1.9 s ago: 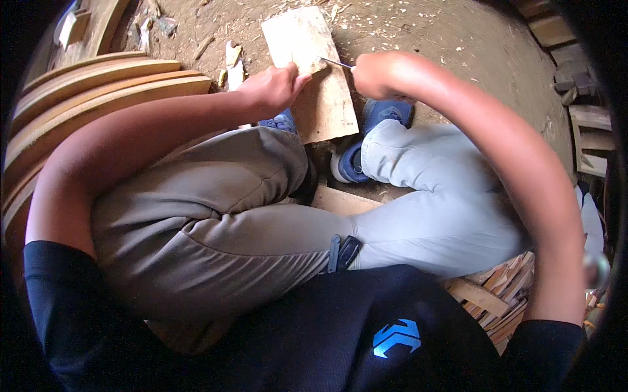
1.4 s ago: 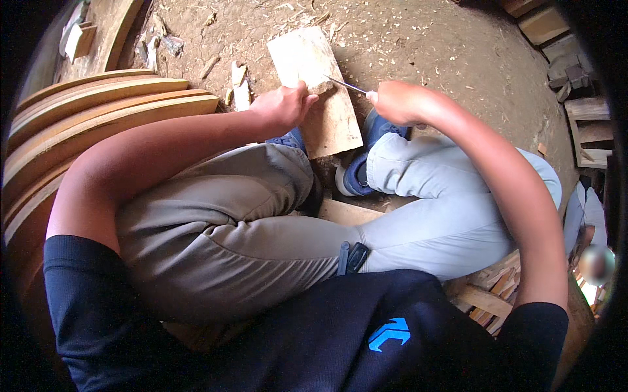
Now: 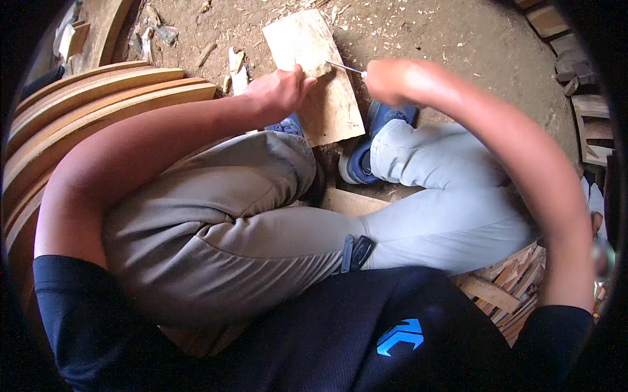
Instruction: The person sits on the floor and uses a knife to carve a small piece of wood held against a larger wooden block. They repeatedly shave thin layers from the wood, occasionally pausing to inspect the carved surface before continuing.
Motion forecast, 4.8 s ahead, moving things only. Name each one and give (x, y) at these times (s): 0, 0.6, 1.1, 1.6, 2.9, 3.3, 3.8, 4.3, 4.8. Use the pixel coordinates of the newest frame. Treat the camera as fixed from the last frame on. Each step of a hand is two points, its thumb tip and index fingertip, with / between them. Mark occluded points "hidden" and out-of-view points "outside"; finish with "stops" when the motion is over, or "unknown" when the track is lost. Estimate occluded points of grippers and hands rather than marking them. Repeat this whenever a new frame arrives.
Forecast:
curved knife with wooden handle: (355, 71) (370, 78) (361, 71) (388, 65) (394, 38) (388, 42) (380, 50) (379, 46) (382, 51)
small carved wooden stick: (307, 72) (315, 74) (312, 72) (315, 84) (341, 74) (332, 82) (326, 71) (330, 76) (328, 78)
left hand: (314, 81)/(296, 79) (320, 81)/(300, 80) (317, 82)/(300, 79) (318, 91)/(301, 87) (345, 85)/(333, 82) (348, 97)/(336, 83) (336, 82)/(332, 86) (334, 87)/(332, 86) (332, 92)/(333, 84)
right hand: (381, 87)/(392, 90) (378, 85)/(402, 96) (385, 83)/(404, 91) (400, 73)/(414, 94) (385, 54)/(404, 65) (380, 59)/(385, 72) (374, 66)/(378, 77) (374, 61)/(369, 74) (374, 69)/(374, 77)

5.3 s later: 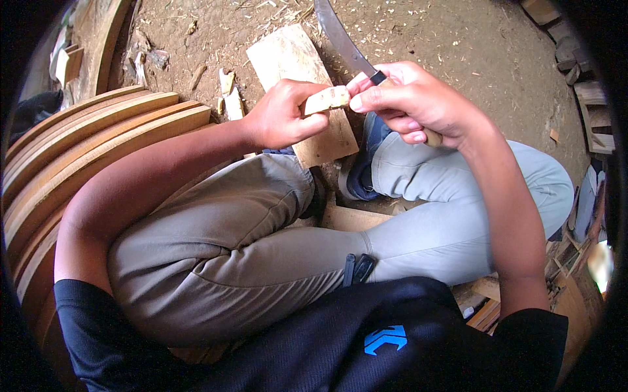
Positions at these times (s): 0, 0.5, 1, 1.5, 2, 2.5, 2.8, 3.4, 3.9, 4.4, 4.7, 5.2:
curved knife with wooden handle: (370, 71) (369, 75) (373, 69) (373, 65) (378, 60) (373, 64) (373, 63) (385, 51) (389, 46) (388, 44) (387, 46) (384, 50)
small carved wooden stick: (317, 102) (318, 106) (319, 96) (322, 91) (327, 88) (328, 95) (332, 92) (329, 85) (331, 76) (329, 74) (327, 75) (326, 79)
left hand: (320, 116)/(318, 111) (321, 119)/(316, 114) (324, 112)/(326, 100) (332, 104)/(321, 88) (335, 97)/(325, 98) (329, 97)/(338, 116) (333, 95)/(338, 106) (332, 106)/(334, 85) (328, 94)/(324, 86) (327, 87)/(328, 91) (324, 84)/(338, 88) (322, 96)/(326, 88)
right hand: (360, 102)/(353, 98) (356, 108)/(353, 102) (358, 92)/(359, 98) (364, 81)/(361, 94) (358, 77)/(360, 83) (356, 79)/(371, 92) (355, 75)/(369, 91) (367, 59)/(378, 77) (375, 56)/(377, 69) (372, 58)/(372, 65) (369, 60)/(372, 68) (366, 65)/(374, 75)

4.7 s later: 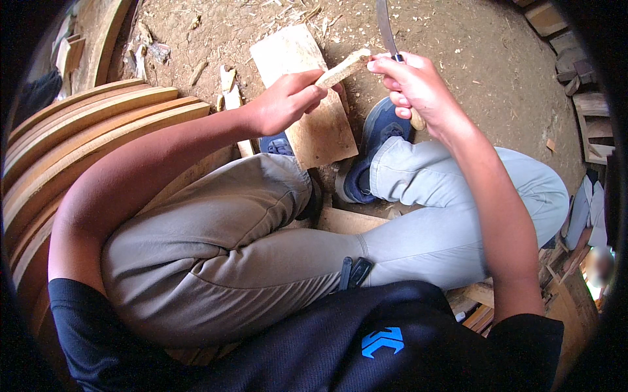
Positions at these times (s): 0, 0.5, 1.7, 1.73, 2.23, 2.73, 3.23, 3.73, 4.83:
curved knife with wooden handle: (394, 51) (390, 55) (386, 50) (386, 50) (390, 48) (388, 47) (381, 61) stops
small carved wooden stick: (332, 76) (329, 80) (329, 84) (329, 83) (324, 94) (318, 89) (317, 88) (330, 86) (304, 96)
left hand: (328, 85)/(341, 90) (325, 97)/(329, 89) (324, 97)/(328, 106) (324, 95)/(329, 106) (331, 107)/(325, 120) (335, 104)/(327, 113) (336, 100)/(320, 106) (327, 83)/(321, 105) (304, 60)/(300, 54)
right hand: (375, 64)/(376, 71) (371, 69)/(378, 79) (363, 68)/(364, 67) (363, 67)/(363, 66) (355, 66)/(368, 73) (366, 62)/(366, 64) (370, 76)/(361, 76) (354, 76)/(360, 83) (347, 76)/(358, 78)

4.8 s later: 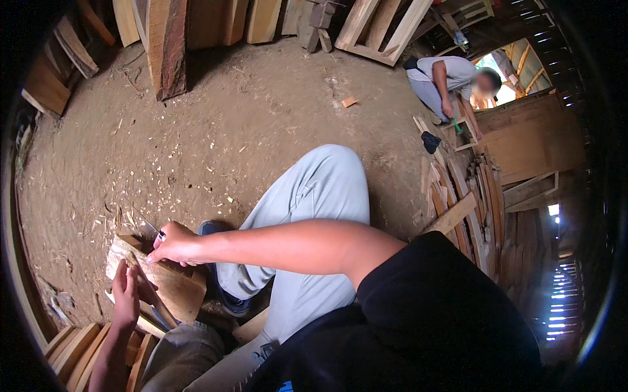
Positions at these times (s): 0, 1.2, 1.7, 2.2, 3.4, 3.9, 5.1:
curved knife with wooden handle: (157, 231) (144, 241) (152, 240) (153, 215) (155, 221) (155, 222) (162, 244)
small carved wooden stick: (147, 287) (118, 261) (118, 256) (132, 246) (123, 256) (125, 255) (127, 268)
left hand: (129, 266)/(127, 259) (90, 256)/(82, 237) (85, 252)/(83, 236) (104, 250)/(115, 259) (110, 258)/(103, 258) (113, 255)/(105, 254) (139, 272)/(128, 276)
right hand: (150, 259)/(160, 249) (151, 271)/(147, 259) (154, 273)/(150, 253) (166, 236)/(161, 226) (163, 236)/(163, 237) (164, 239)/(164, 238) (159, 257)/(174, 262)

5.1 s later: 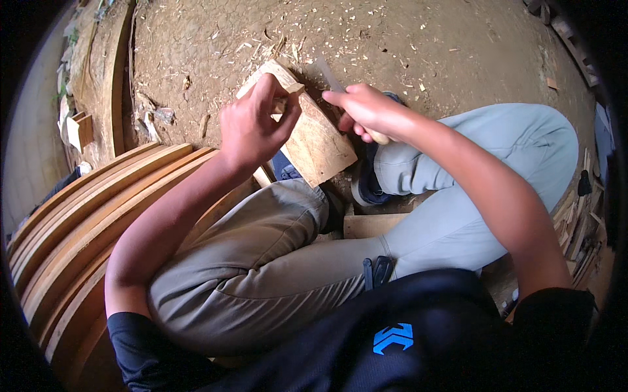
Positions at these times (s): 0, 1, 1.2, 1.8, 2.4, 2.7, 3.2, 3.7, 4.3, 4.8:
curved knife with wooden handle: (338, 88) (322, 100) (325, 108) (330, 109) (324, 110) (314, 100) (327, 110) (321, 105) (328, 101) (319, 98)
small carved wooden stick: (283, 90) (292, 120) (285, 123) (286, 120) (283, 116) (284, 114) (285, 116) (286, 117) (290, 112) (284, 116)
left hand: (297, 101)/(279, 99) (312, 138)/(312, 155) (308, 140)/(306, 158) (309, 128)/(311, 154) (311, 123)/(315, 151) (311, 123)/(314, 149) (311, 127)/(317, 155) (311, 126)/(316, 153) (314, 126)/(312, 149) (311, 130)/(307, 152)
right hand: (327, 98)/(339, 113) (309, 107)/(336, 113) (334, 114)/(354, 120) (343, 108)/(361, 120) (334, 116)/(353, 128) (330, 112)/(340, 116) (341, 115)/(359, 126) (343, 118)/(352, 123) (345, 106)/(360, 117) (340, 105)/(351, 112)

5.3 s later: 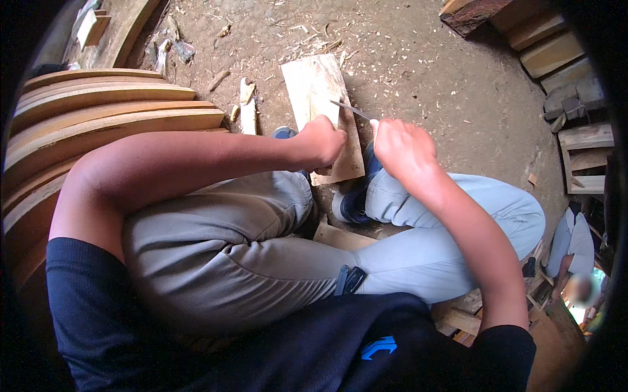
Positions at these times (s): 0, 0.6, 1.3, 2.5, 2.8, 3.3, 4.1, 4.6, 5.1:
curved knife with wooden handle: (366, 117) (352, 110) (385, 112) (359, 108) (366, 110) (363, 117) (358, 120) (352, 117) (363, 109)
left hand: (341, 133)/(326, 150) (336, 135)/(325, 153) (337, 135)/(322, 143) (338, 139)/(325, 150) (339, 135)/(327, 147) (339, 132)/(331, 148) (333, 144)/(327, 152) (336, 133)/(330, 148) (341, 128)/(331, 151)
right hand: (378, 125)/(389, 141) (367, 126)/(372, 128) (396, 119)/(406, 136) (373, 115)/(379, 126) (377, 114)/(387, 129) (376, 122)/(386, 140) (371, 125)/(384, 145) (371, 139)/(369, 143) (370, 116)/(379, 131)

